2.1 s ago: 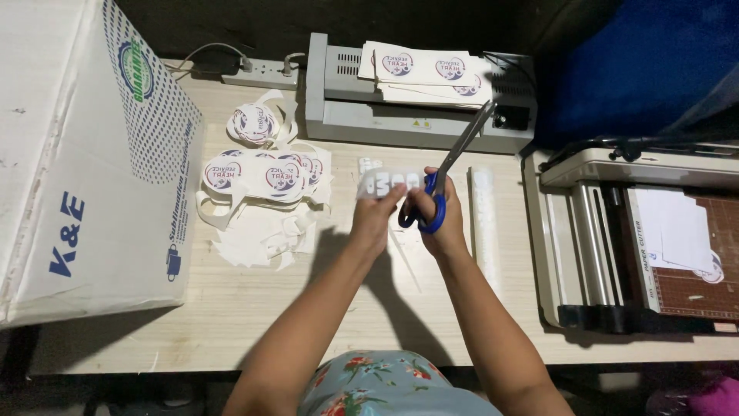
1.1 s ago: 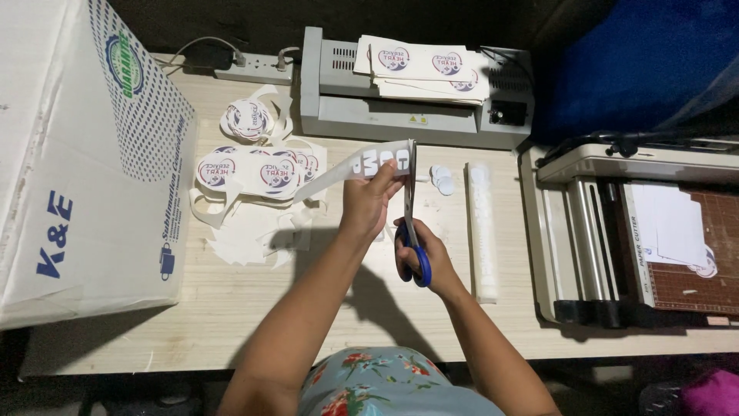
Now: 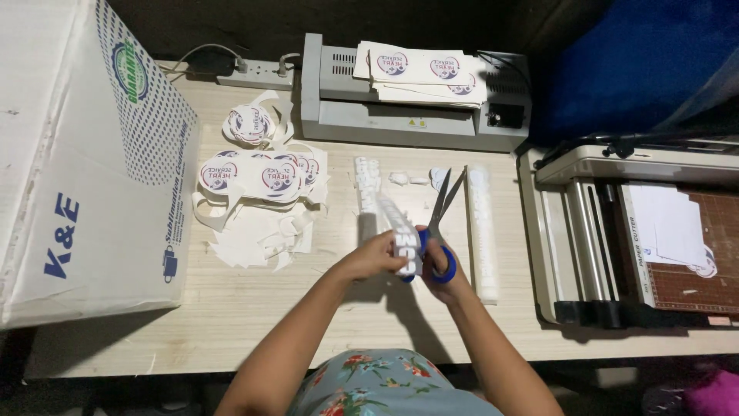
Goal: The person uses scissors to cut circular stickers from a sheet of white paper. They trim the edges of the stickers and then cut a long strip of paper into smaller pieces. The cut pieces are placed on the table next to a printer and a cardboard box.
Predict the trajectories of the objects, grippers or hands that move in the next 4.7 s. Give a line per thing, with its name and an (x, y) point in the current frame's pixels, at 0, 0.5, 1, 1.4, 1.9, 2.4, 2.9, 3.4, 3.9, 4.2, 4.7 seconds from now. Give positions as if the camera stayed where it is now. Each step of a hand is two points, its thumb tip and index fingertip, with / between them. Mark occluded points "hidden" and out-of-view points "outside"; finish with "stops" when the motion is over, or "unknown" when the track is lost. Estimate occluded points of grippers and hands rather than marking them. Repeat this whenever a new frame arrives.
blue-handled scissors: (434, 228) (431, 214) (395, 255) (394, 255) (396, 255) (396, 255) (394, 252) (399, 248) (407, 240) stops
translucent strip with white lettering: (397, 229) (376, 200) (367, 174) (367, 167) (372, 193) (375, 191) (375, 192) (383, 191) (394, 206) (398, 213) (400, 228)
left hand: (407, 263)/(410, 246) (387, 226)/(394, 196) (376, 208)/(381, 171) (377, 207)/(382, 169) (383, 211)/(377, 185) (386, 217)/(387, 190) (385, 225)/(387, 198) (388, 246)/(391, 221) (391, 268)/(400, 243) (398, 274)/(403, 250) (399, 288)/(403, 263)
right hand: (431, 239)/(417, 230) (409, 228)/(416, 206) (397, 291)/(381, 264) (387, 286)/(382, 266) (383, 287)/(384, 266) (387, 280)/(384, 266) (385, 275)/(382, 263) (388, 269)/(385, 258) (398, 256)/(392, 247) (398, 250)/(391, 248) (403, 249)/(393, 247)

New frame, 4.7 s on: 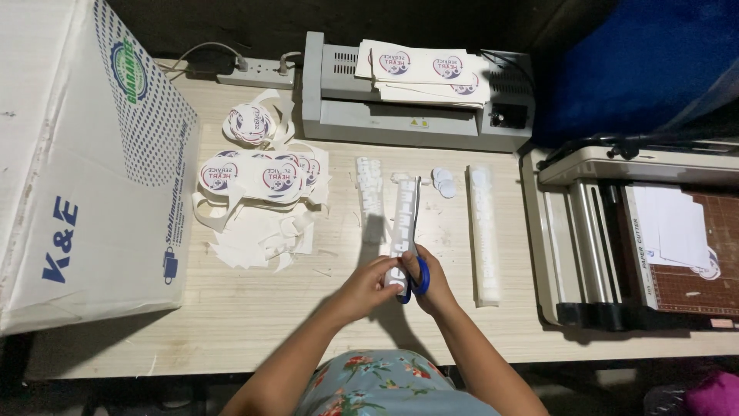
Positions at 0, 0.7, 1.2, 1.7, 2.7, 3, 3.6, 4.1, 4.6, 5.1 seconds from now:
blue-handled scissors: (412, 243) (435, 248) (397, 195) (399, 184) (436, 220) (434, 220) (437, 206) (495, 213) (506, 215) (519, 228)
translucent strip with white lettering: (403, 229) (404, 271) (371, 198) (367, 182) (377, 181) stops
left hand: (403, 290)/(407, 264) (375, 296)/(378, 299) (356, 188)/(365, 177) (375, 232)/(368, 213) (358, 304)/(362, 277) (326, 300)/(330, 273) (356, 263)/(351, 236) (376, 251)/(373, 232) (424, 260)/(423, 244) (439, 263)/(436, 247)
right hand: (407, 250)/(396, 248) (412, 264)/(431, 240) (378, 213)/(388, 195) (392, 202)/(400, 183) (431, 242)/(440, 221) (429, 238)/(436, 223) (444, 228)/(448, 201) (494, 234)/(502, 217) (491, 230)/(510, 220) (497, 236)/(512, 229)

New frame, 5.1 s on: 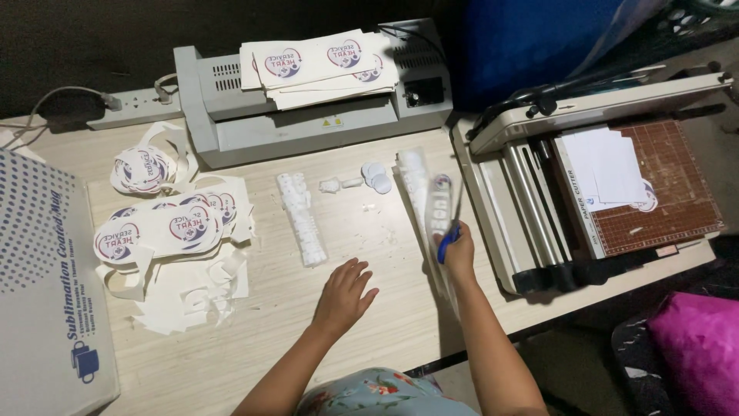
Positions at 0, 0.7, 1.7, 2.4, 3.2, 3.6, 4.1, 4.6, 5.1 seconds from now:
blue-handled scissors: (454, 222) (363, 264) (320, 337) (316, 332) (323, 319) (330, 321) (378, 245) (405, 239) (379, 249)
translucent strip with white lettering: (441, 233) (331, 304) (181, 315) (185, 325) (184, 329) (205, 289) (253, 284) (276, 299) (223, 329)
small film piece with white circle: hidden hidden (304, 249) (315, 254) (328, 258) (338, 259) (349, 260) (368, 255) (351, 287)
left hand: (375, 291)/(369, 274) (297, 261)/(295, 248) (272, 268)/(274, 255) (286, 271)/(289, 259) (301, 271)/(305, 264) (309, 253)/(307, 246) (337, 257)/(338, 254) (342, 275)/(368, 301) (350, 286)/(350, 290)
right hand: (433, 237)/(448, 224) (347, 308)/(345, 267) (328, 410)/(311, 320) (317, 395)/(307, 329) (315, 365)/(313, 321) (333, 362)/(322, 323) (354, 267)/(365, 244) (381, 260)/(392, 235) (358, 288)/(364, 249)

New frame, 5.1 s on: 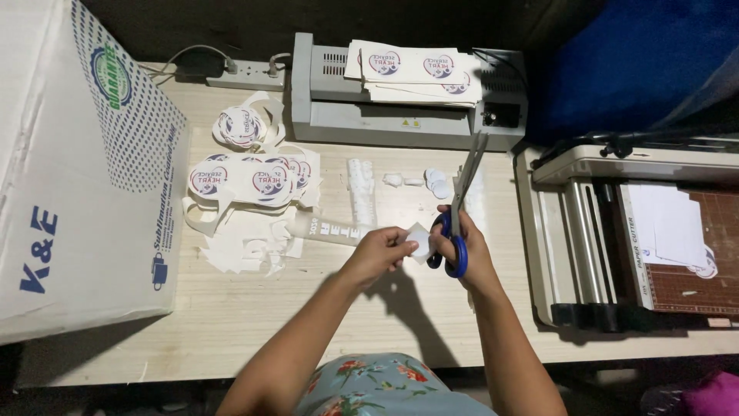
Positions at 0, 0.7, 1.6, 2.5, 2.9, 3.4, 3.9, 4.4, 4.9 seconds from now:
blue-handled scissors: (455, 210) (416, 258) (413, 257) (420, 254) (418, 256) (416, 257) (420, 255) stops
small film piece with white circle: (418, 242) (396, 217) (391, 213) (398, 215) stops
left hand: (416, 243)/(413, 247) (399, 222)/(404, 214) (397, 217)/(400, 211) (403, 219)/(407, 213) (404, 222)/(406, 217) (404, 228)/(404, 226) (403, 223)/(405, 216) (407, 222)/(409, 232) (406, 225)/(405, 237)
right hand: (430, 238)/(438, 210) (418, 330)/(394, 254) (416, 318)/(395, 259) (426, 319)/(403, 257) (420, 318)/(398, 261) (423, 320)/(397, 261) (419, 313)/(404, 258) (427, 320)/(404, 255) (426, 320)/(406, 259)

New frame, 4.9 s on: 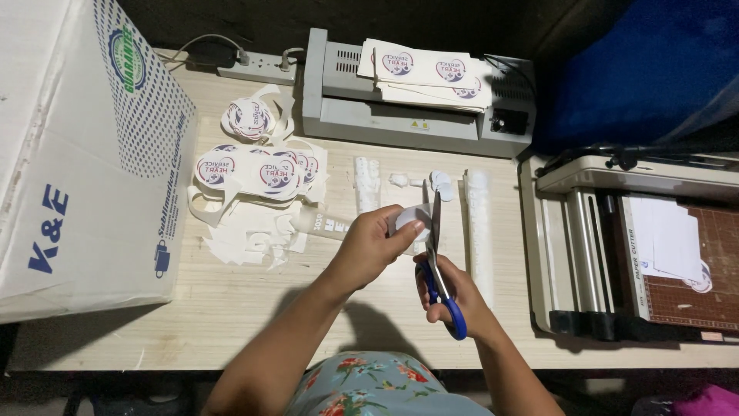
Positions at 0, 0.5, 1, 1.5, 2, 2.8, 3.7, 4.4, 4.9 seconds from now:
blue-handled scissors: (432, 259) (433, 259) (441, 262) (437, 262) (447, 259) (420, 255) (425, 257) stops
small film piece with white circle: (412, 221) (415, 226) (413, 227) (413, 233) (412, 232) (394, 210) (408, 215) stops
left hand: (419, 225)/(416, 238) (423, 231)/(417, 244) (421, 237)/(415, 248) (422, 237)/(419, 248) (419, 244)/(417, 250) (406, 218)/(407, 224) (418, 224)/(421, 233) (414, 227)/(421, 226) (417, 230)/(420, 236)
right hand: (435, 320)/(413, 260) (439, 320)/(412, 260) (449, 326)/(425, 266) (452, 323)/(418, 267) (459, 323)/(434, 263) (420, 313)/(405, 260) (440, 320)/(407, 253) (443, 318)/(417, 261) (447, 322)/(410, 264)

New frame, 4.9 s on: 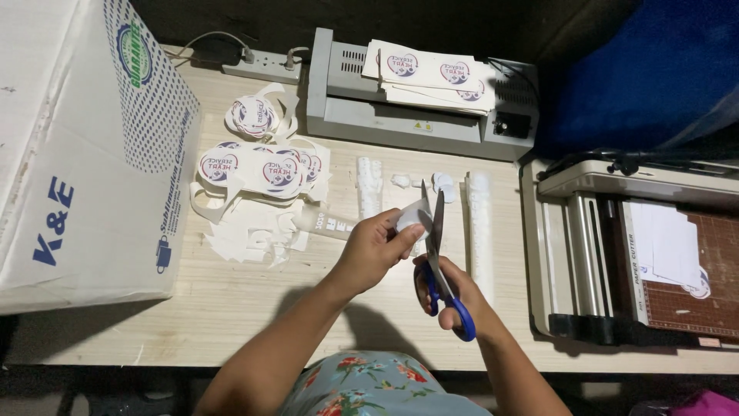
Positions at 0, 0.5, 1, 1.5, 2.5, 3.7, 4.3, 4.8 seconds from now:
blue-handled scissors: (433, 259) (432, 261) (442, 262) (438, 260) (451, 265) (427, 260) (431, 259) (437, 260)
small film piece with white circle: (413, 217) (417, 222) (417, 223) (418, 224) (419, 233) (413, 219) stops
left hand: (420, 229)/(423, 235) (425, 232)/(432, 231) (419, 235)/(422, 241) (422, 234)/(419, 246) (422, 246)/(421, 254) (423, 223)/(419, 239) (418, 226)/(419, 233) (420, 228)/(412, 241)
right hand: (449, 322)/(412, 263) (452, 325)/(410, 259) (453, 327)/(424, 262) (455, 326)/(418, 263) (473, 328)/(436, 268) (437, 323)/(406, 261) (434, 320)/(414, 260) (448, 323)/(416, 258)

